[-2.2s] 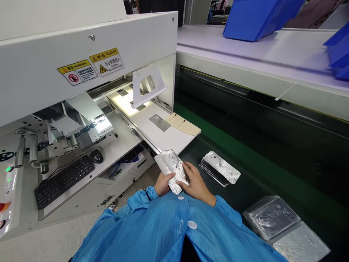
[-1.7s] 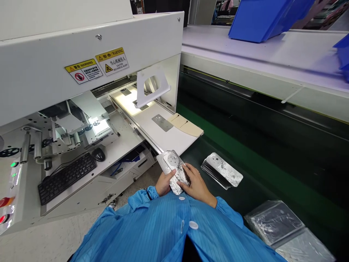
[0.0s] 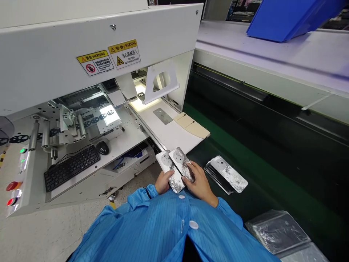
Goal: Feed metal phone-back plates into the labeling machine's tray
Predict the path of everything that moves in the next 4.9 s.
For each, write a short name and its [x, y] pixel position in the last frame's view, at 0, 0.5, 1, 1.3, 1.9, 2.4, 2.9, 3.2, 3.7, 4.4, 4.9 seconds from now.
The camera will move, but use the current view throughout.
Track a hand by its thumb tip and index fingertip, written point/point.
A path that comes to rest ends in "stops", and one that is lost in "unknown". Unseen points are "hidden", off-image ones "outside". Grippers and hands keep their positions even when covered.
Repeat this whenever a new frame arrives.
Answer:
stack of metal phone-back plates: [170, 171] [168, 169] [164, 166] [165, 164] [167, 164] [167, 164] [167, 165] [168, 167] [166, 168] [167, 167] [173, 169]
metal phone-back plate: [182, 165] [184, 144] [182, 135] [182, 134] [181, 133] [182, 133] [180, 131] [181, 131] [179, 129] [180, 123] [180, 123]
left hand: [176, 170]/[175, 162] [172, 168]/[175, 162] [168, 164]/[171, 159] [169, 163]/[173, 159] [171, 163]/[174, 159] [171, 163]/[174, 158] [170, 165]/[172, 158] [172, 166]/[175, 159] [170, 167]/[173, 160] [168, 166]/[171, 159] [177, 167]/[177, 161]
right hand: [184, 176]/[186, 163] [186, 154]/[187, 145] [184, 143]/[185, 135] [182, 145]/[184, 136] [174, 147]/[178, 139] [174, 147]/[178, 139] [176, 152]/[175, 148] [180, 151]/[182, 143] [177, 147]/[180, 138] [177, 160]/[176, 156] [183, 171]/[182, 163]

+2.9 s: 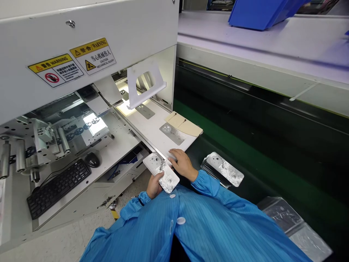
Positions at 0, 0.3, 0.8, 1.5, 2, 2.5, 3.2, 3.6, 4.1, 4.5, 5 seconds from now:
stack of metal phone-back plates: [161, 172] [163, 174] [161, 176] [162, 175] [168, 176] [170, 177] [171, 178] [171, 178] [169, 179] stops
metal phone-back plate: [172, 134] [172, 134] [169, 133] [165, 138] stops
left hand: [165, 172]/[166, 163] [167, 174]/[169, 164] [165, 176]/[167, 165] [162, 173]/[166, 164] [172, 174]/[172, 165] [178, 176]/[178, 167] [179, 177]/[180, 169] [179, 177]/[179, 168] [179, 179]/[178, 170] stops
right hand: [169, 157]/[168, 151] [174, 154]/[175, 145] [170, 150]/[173, 140] [172, 165]/[170, 161] [179, 177]/[177, 168] [181, 184]/[181, 170] [178, 190]/[180, 168] [179, 189]/[180, 168] [181, 189]/[180, 171] stops

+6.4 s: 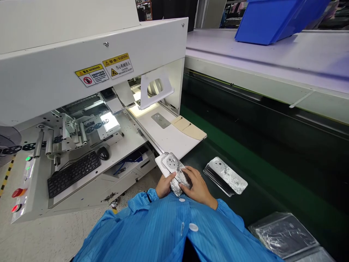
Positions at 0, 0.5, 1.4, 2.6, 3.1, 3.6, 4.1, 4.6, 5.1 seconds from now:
stack of metal phone-back plates: [168, 174] [165, 173] [161, 170] [161, 170] [163, 170] [168, 172] stops
metal phone-back plate: [177, 171] [180, 149] [175, 138] [174, 134] [175, 131] stops
left hand: [176, 172]/[176, 165] [169, 170]/[174, 169] [165, 167]/[170, 164] [165, 167]/[169, 164] [165, 168]/[168, 162] [171, 171]/[173, 166] [171, 171]/[172, 167] [170, 171]/[172, 164] [168, 170]/[170, 163]
right hand: [181, 183]/[181, 169] [185, 161]/[186, 151] [182, 147]/[183, 139] [172, 152]/[175, 143] [172, 167]/[171, 163] [178, 173]/[176, 168] [177, 176]/[175, 168] [178, 161]/[177, 155] [171, 155]/[171, 149]

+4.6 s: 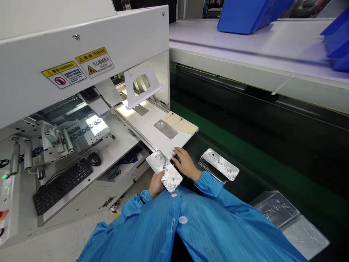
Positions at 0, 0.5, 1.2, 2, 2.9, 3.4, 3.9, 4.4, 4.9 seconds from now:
stack of metal phone-back plates: [164, 171] [162, 170] [159, 169] [156, 170] [156, 170] [151, 166] [155, 167] stops
metal phone-back plate: [165, 129] [165, 129] [158, 124] [155, 123] [153, 121] [142, 111] stops
metal phone-back plate: hidden hidden hidden hidden hidden [159, 168] [160, 161] [170, 157] [177, 142]
left hand: [165, 169]/[167, 162] [163, 168]/[165, 161] [161, 167]/[161, 161] [157, 168]/[159, 162] [156, 168]/[159, 162] [156, 165]/[154, 158] [162, 164]/[161, 157] [160, 164]/[162, 159] [160, 166]/[162, 162]
right hand: [173, 158]/[171, 152] [165, 152]/[164, 146] [162, 146]/[162, 140] [158, 140]/[162, 134] [159, 139]/[161, 131] [160, 164]/[160, 156] [165, 178]/[166, 157] [175, 169]/[175, 156] [181, 152]/[182, 142]

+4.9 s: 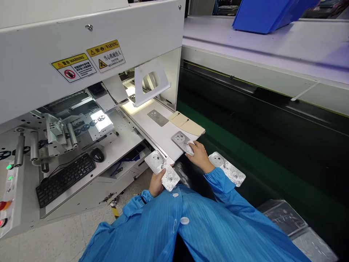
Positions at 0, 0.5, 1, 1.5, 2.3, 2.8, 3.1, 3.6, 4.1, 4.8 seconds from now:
stack of metal phone-back plates: [162, 170] [162, 169] [162, 169] [162, 169] [163, 168] [163, 169] [165, 168] [168, 171] stops
metal phone-back plate: [184, 143] [182, 142] [182, 139] [183, 138] [182, 135] stops
left hand: [167, 168]/[168, 163] [166, 167]/[168, 162] [167, 166]/[169, 163] [167, 166]/[170, 163] [167, 166]/[168, 161] [168, 167]/[168, 161] [166, 167]/[168, 162] [175, 170]/[174, 162] [175, 172]/[176, 166] [174, 171]/[174, 163]

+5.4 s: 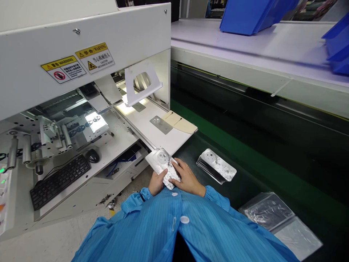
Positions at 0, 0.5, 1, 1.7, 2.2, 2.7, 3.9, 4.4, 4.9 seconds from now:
metal phone-back plate: [167, 167] [167, 167] [167, 167] [167, 167] [167, 167] [168, 167] [178, 143] [176, 141] [173, 138]
right hand: [169, 180]/[170, 161] [169, 179]/[170, 161] [170, 179]/[171, 162] [171, 179]/[171, 162] [171, 178]/[172, 162] [172, 178]/[172, 163] [180, 152]/[181, 143] [177, 154]/[175, 145] [183, 152]/[174, 145]

